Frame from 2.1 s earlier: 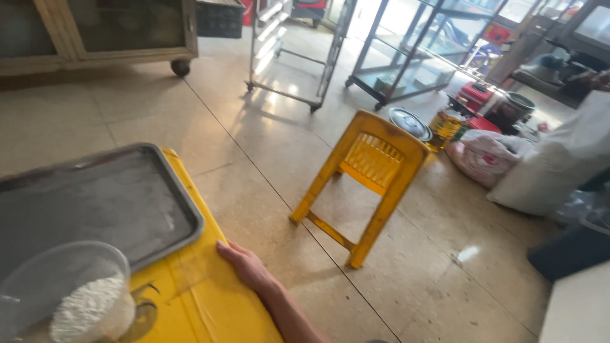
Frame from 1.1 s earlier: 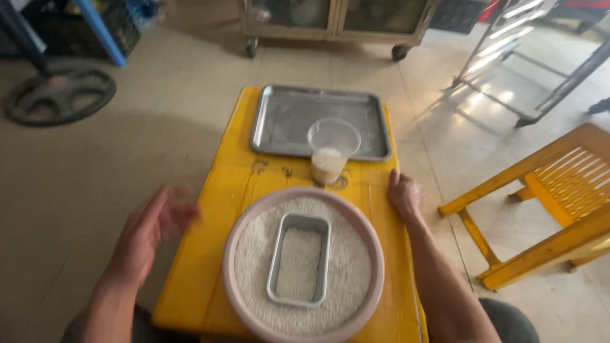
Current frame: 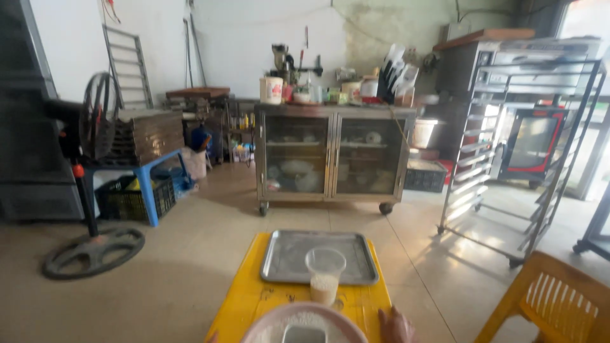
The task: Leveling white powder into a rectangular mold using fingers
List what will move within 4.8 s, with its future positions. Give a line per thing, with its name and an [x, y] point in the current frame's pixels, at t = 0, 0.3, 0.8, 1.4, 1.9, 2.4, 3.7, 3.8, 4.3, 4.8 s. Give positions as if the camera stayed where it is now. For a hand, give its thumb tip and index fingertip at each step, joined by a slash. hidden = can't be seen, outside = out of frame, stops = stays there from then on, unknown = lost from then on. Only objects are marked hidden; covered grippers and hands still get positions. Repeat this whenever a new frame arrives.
left hand: [220, 308]/[213, 323] [223, 330]/[219, 342] [239, 307]/[235, 303] [306, 309]/[307, 302] [307, 311]/[301, 309] [299, 310]/[295, 305] [302, 308]/[300, 307] [305, 309]/[302, 311] [306, 306]/[302, 310] [302, 304]/[299, 308]
right hand: [379, 309]/[388, 312] [384, 304]/[394, 303] [376, 290]/[379, 287] [323, 305]/[320, 299] [324, 308]/[324, 306] [322, 307]/[321, 305] [331, 313]/[326, 304] [331, 313]/[327, 307] [323, 316]/[322, 313] [322, 307]/[324, 304]

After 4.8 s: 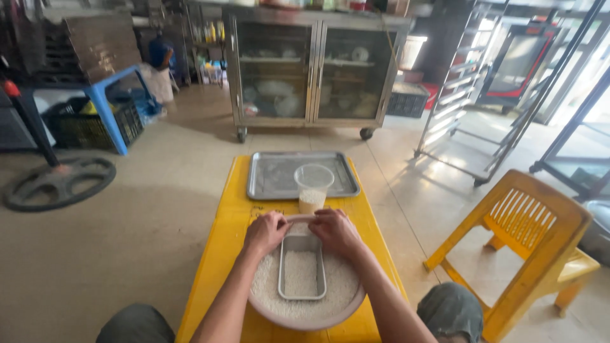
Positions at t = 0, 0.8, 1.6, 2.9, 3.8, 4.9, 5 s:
left hand: [289, 225]/[286, 228] [298, 222]/[293, 219] [285, 208]/[281, 210] [294, 216]/[290, 219] [286, 211]/[281, 211] [296, 211]/[292, 212] [293, 205]/[289, 208]
right hand: [309, 227]/[311, 224] [313, 217]/[316, 218] [312, 218]/[306, 205] [314, 212]/[316, 206] [309, 210]/[304, 209] [311, 208]/[313, 206] [307, 216]/[308, 215]

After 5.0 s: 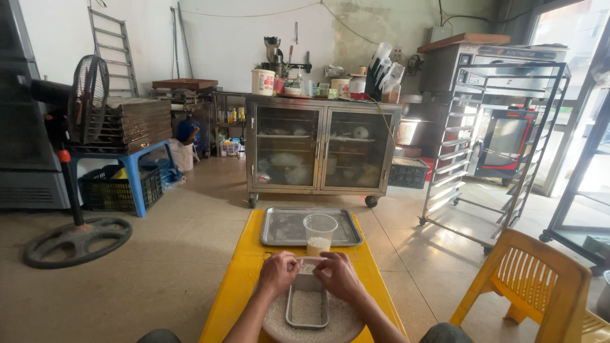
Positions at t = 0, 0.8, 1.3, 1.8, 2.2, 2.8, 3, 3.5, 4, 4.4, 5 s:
left hand: [301, 262]/[297, 266] [290, 269]/[285, 269] [295, 262]/[288, 266] [300, 269]/[295, 277] [298, 273]/[295, 278] [291, 268]/[284, 270] stops
right hand: [314, 272]/[315, 271] [326, 265]/[322, 264] [325, 269]/[322, 267] [324, 272]/[326, 272] [328, 277]/[328, 277] [319, 271]/[320, 269] [322, 280]/[320, 278] [326, 267]/[323, 265] [330, 271]/[323, 267] [328, 272]/[323, 266] [324, 275]/[322, 272]

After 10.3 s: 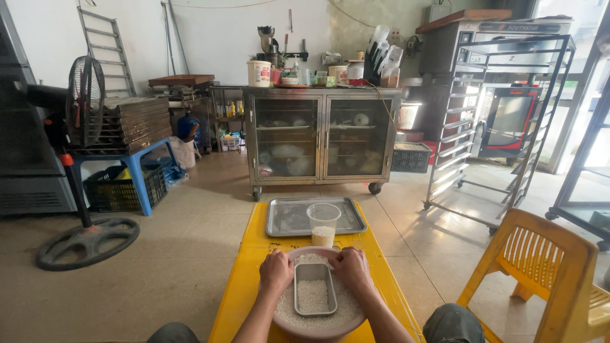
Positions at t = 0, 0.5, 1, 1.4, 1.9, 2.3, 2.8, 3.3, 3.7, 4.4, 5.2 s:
left hand: [291, 261]/[287, 264] [291, 257]/[286, 260] [302, 257]/[293, 264] [303, 263]/[299, 267] [293, 261]/[285, 261] [291, 262]/[288, 264] [292, 257]/[288, 261] [302, 261]/[296, 265] [304, 259]/[296, 264] [291, 262]/[287, 263] [294, 256]/[291, 261]
right hand: [330, 260]/[336, 260] [323, 266]/[324, 265] [330, 260]/[329, 259] [332, 265]/[329, 264] [328, 266]/[323, 263] [322, 269]/[319, 264] [332, 262]/[327, 258] [331, 265]/[327, 263] [332, 264]/[330, 262] [327, 262]/[324, 259] [331, 260]/[328, 257]

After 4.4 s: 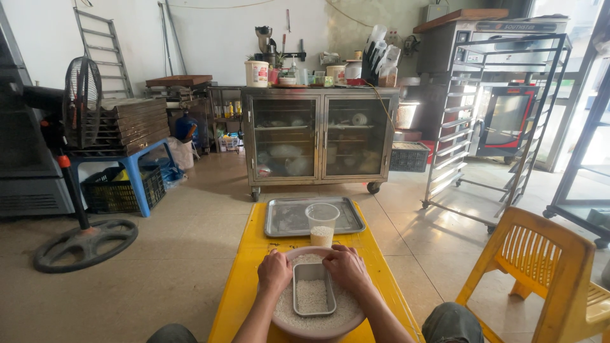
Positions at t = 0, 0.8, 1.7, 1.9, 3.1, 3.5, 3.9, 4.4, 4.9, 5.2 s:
left hand: [290, 262]/[286, 263] [293, 256]/[290, 261] [295, 257]/[292, 259] [290, 262]/[285, 263] [291, 264]/[284, 262] [291, 260]/[286, 263] [293, 257]/[288, 261] [306, 264]/[296, 267] [292, 258]/[290, 261] [291, 263]/[286, 265]

